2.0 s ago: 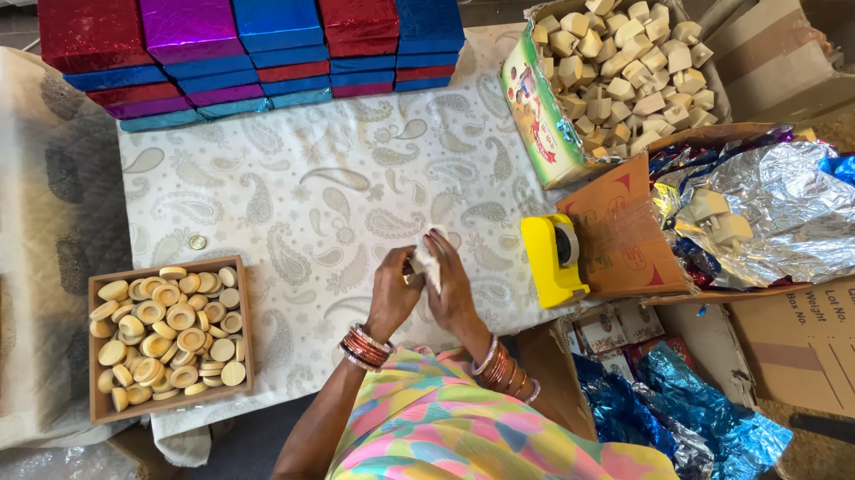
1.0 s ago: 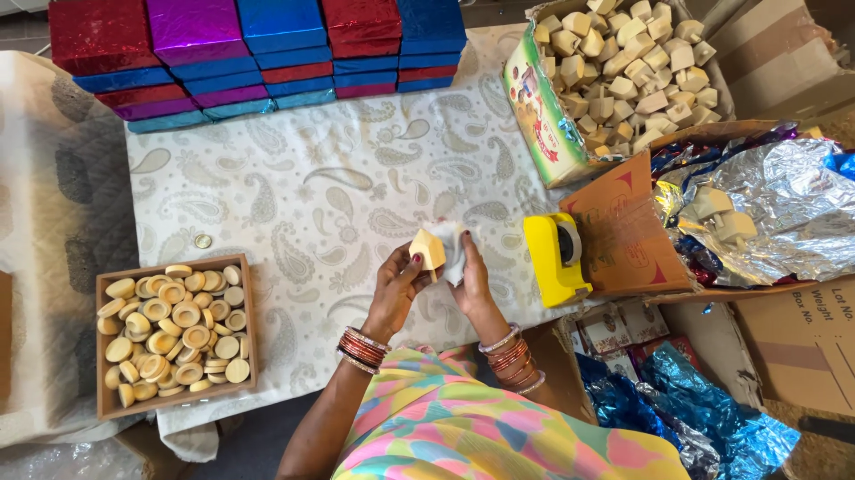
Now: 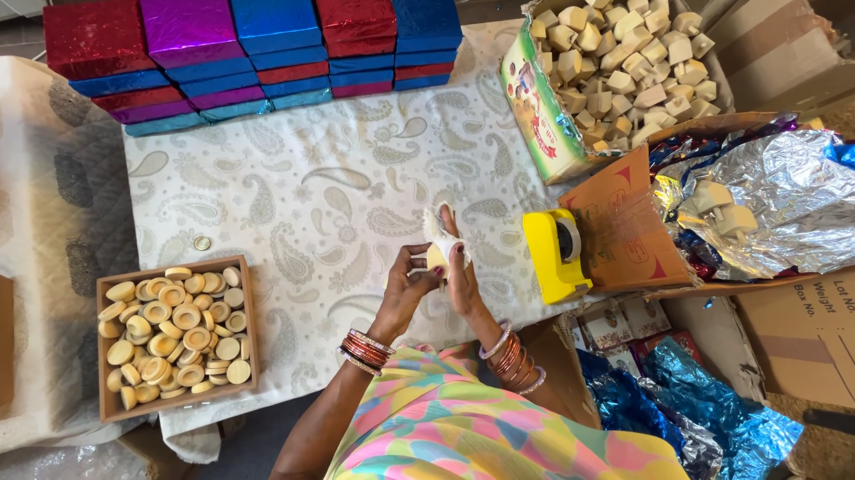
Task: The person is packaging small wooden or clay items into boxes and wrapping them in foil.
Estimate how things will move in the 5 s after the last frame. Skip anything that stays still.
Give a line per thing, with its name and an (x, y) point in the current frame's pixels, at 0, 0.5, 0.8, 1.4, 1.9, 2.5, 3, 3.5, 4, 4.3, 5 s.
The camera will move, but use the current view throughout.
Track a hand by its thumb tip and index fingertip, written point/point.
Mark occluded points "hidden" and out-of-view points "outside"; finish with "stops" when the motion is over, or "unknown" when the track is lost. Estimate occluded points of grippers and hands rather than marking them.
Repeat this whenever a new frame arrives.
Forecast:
wooden spinning top: (437, 256) (440, 257) (430, 248) (449, 258) (434, 251) (360, 269) (347, 271) stops
wooden spinning top: hidden hidden hidden (396, 282) (396, 282) (396, 282) (396, 282) (412, 266) (426, 250) (412, 237) (433, 252)
white wiping cloth: (444, 239) (446, 233) (451, 242) (452, 238) (451, 243) (457, 266) (456, 274) (465, 254) (445, 251) (443, 260) (441, 228)
left hand: (438, 271)/(432, 249) (438, 273)/(434, 248) (422, 255)/(425, 237) (453, 278)/(444, 246) (442, 269)/(428, 237) (369, 276)/(352, 257) (376, 279)/(356, 248) (412, 268)/(413, 264) (429, 264)/(425, 244) (425, 253)/(416, 230) (436, 269)/(431, 241)
right hand: (460, 245)/(448, 210) (466, 237)/(449, 225) (483, 232)/(448, 226) (477, 239)/(455, 219) (464, 249)/(450, 229) (478, 249)/(462, 247) (471, 263)/(461, 260) (475, 249)/(471, 241) (448, 263)/(438, 253) (441, 273)/(430, 271) (462, 237)/(443, 216)

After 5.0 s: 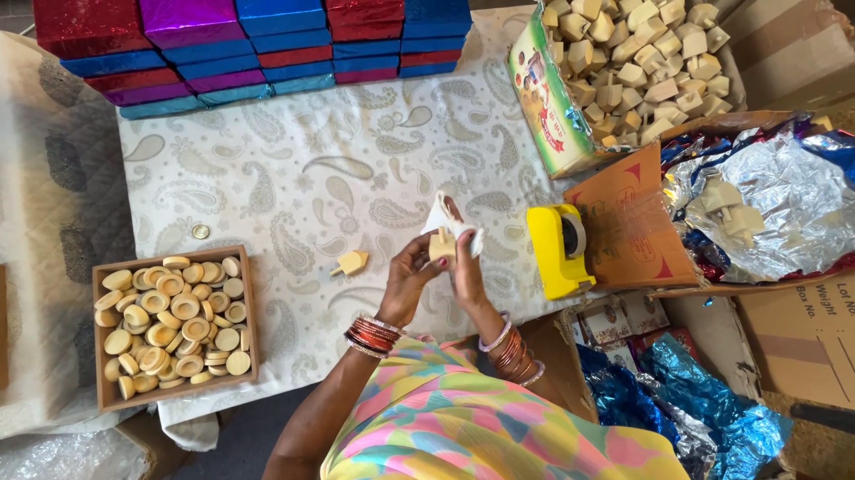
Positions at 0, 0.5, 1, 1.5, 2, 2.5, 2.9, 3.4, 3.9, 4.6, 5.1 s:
wooden spinning top: (442, 245) (444, 250) (441, 251) (444, 257) (435, 256) (430, 252) (431, 254) (434, 257) (434, 257) (421, 239) (428, 233)
white wiping cloth: (449, 221) (451, 223) (451, 229) (455, 229) (443, 231) (446, 234) (446, 234) (447, 236) (446, 234) (447, 258) (452, 257)
left hand: (443, 262)/(438, 234) (445, 263)/(443, 238) (442, 264)/(441, 242) (442, 266)/(444, 244) (436, 264)/(438, 247) (432, 257)/(432, 239) (435, 262)/(430, 237) (435, 264)/(431, 243) (437, 267)/(437, 247) (417, 245)/(417, 224) (429, 248)/(422, 220)
right hand: (470, 231)/(450, 209) (471, 229)/(452, 202) (468, 232)/(450, 210) (470, 231)/(450, 209) (459, 235)/(442, 212) (458, 236)/(445, 216) (452, 249)/(442, 252) (457, 245)/(446, 209) (454, 244)/(450, 209) (441, 265)/(445, 228) (451, 263)/(450, 224)

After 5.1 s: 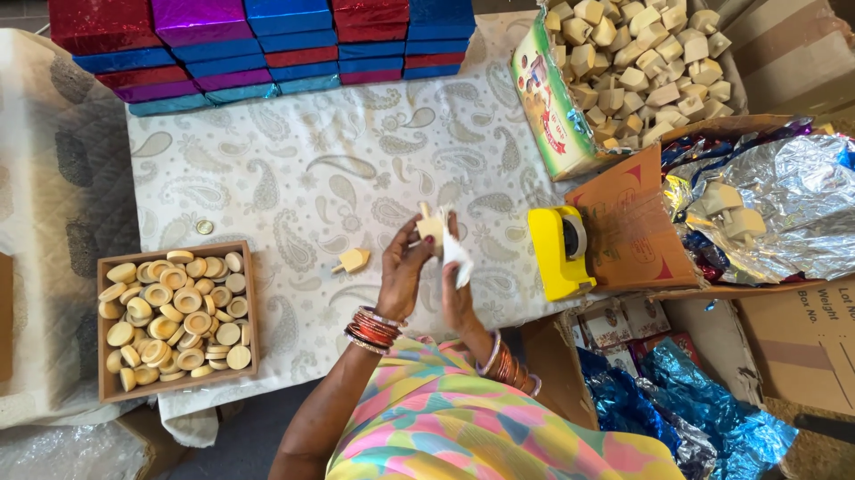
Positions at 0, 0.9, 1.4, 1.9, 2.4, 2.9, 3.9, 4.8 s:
wooden spinning top: (430, 229) (436, 238) (436, 237) (441, 237) (431, 249) (430, 241) (449, 239) (444, 245)
white wiping cloth: (454, 253) (452, 230) (452, 229) (457, 225) (442, 235) (436, 217) (469, 260) (468, 249)
left hand: (432, 245)/(424, 217) (436, 249)/(437, 224) (436, 247)/(436, 223) (443, 252)/(440, 228) (435, 259)/(418, 239) (434, 254)/(420, 233) (442, 268)/(459, 248) (447, 261)/(432, 230)
right hand: (453, 260)/(452, 221) (457, 247)/(444, 236) (463, 244)/(449, 214) (473, 236)/(458, 202) (461, 233)/(449, 231) (459, 227)/(436, 216) (471, 220)/(459, 228) (476, 223)/(452, 221)

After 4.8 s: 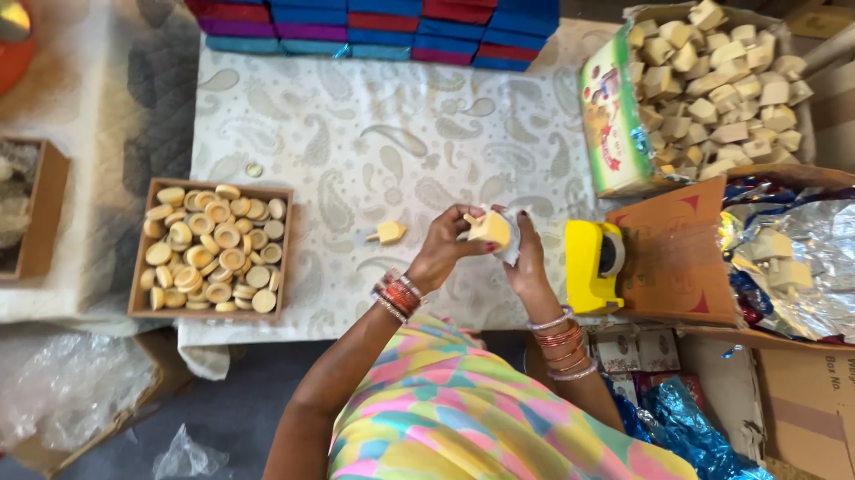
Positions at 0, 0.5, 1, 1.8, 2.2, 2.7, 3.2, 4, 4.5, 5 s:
wooden spinning top: (489, 229) (474, 238) (474, 246) (477, 234) (491, 228) (475, 227) (479, 230) (483, 218) (491, 228) (503, 233)
white wiping cloth: (508, 240) (490, 243) (486, 230) (496, 216) (503, 227) (506, 206) (485, 202) (499, 206) (507, 208) (515, 227)
left hand: (489, 246)/(480, 212) (475, 254)/(486, 231) (467, 233)/(477, 236) (471, 220)/(474, 221) (486, 238)/(487, 205) (473, 228)/(472, 197) (481, 245)/(479, 211) (478, 228)/(475, 202) (496, 243)/(495, 215) (499, 245)/(496, 215)
right hand: (522, 216)/(498, 209) (488, 260)/(504, 223) (497, 246)/(504, 229) (502, 237)/(506, 232) (511, 225)/(500, 218) (524, 226)/(506, 208) (502, 218)/(485, 210) (513, 225)/(485, 212) (514, 210)/(493, 195) (549, 214)/(514, 183)

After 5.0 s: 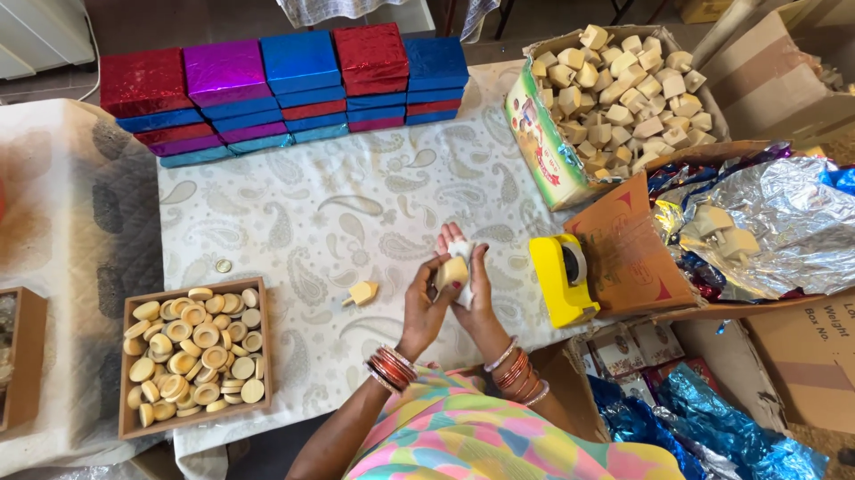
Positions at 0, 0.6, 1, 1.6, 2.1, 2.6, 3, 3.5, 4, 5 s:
wooden spinning top: (453, 272) (403, 271) (421, 294) (412, 284) (428, 285) (415, 311) (412, 302) (391, 277) (419, 261) (432, 257)
white wiping cloth: (462, 264) (461, 280) (462, 278) (446, 274) (465, 271) (464, 295) (458, 278) (468, 272) (438, 282) (451, 257)
left hand: (452, 284)/(443, 257) (393, 262)/(399, 248) (434, 275)/(438, 282) (424, 266)/(429, 273) (451, 280)/(446, 277) (440, 300)/(432, 305) (433, 285)/(436, 291) (395, 261)/(409, 270) (426, 270)/(422, 249) (431, 269)/(427, 244)
right hand: (487, 245)/(452, 225) (484, 262)/(459, 255) (449, 285)/(452, 267) (457, 293)/(452, 284) (466, 278)/(467, 269) (498, 271)/(470, 235) (498, 292)/(430, 290) (478, 267)/(472, 262) (433, 294)/(436, 266) (455, 278)/(451, 252)

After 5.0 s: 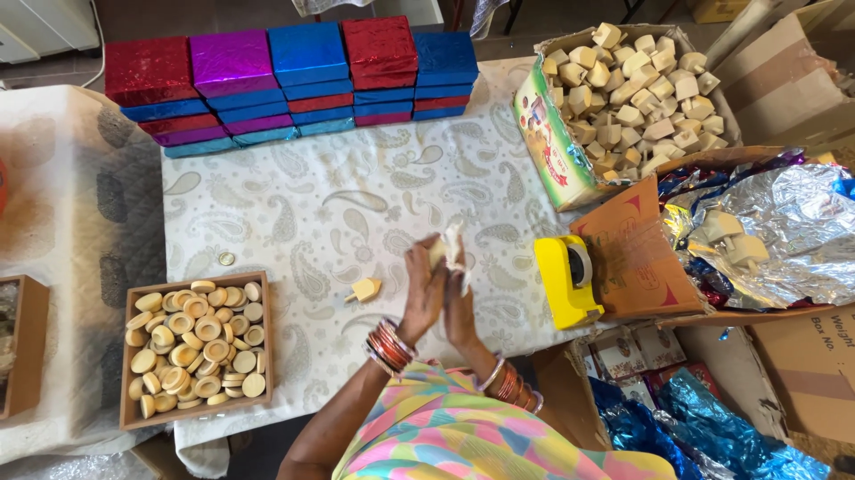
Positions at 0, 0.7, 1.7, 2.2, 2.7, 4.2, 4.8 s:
wooden spinning top: (437, 252) (442, 257) (430, 257) (444, 260) (431, 215) (420, 217) (447, 234)
white wiping cloth: (456, 252) (458, 249) (448, 245) (449, 233) (444, 244) (442, 227) (463, 230)
left hand: (435, 264)/(431, 238) (449, 264)/(444, 245) (437, 263)/(439, 248) (435, 250)/(444, 235) (441, 224)/(428, 205) (426, 227)/(416, 210) (445, 240)/(439, 223)
right hand: (459, 273)/(455, 247) (464, 254)/(455, 232) (448, 261)/(452, 246) (473, 229)/(453, 223) (460, 239)/(441, 229) (445, 233)/(435, 214) (471, 233)/(461, 217)

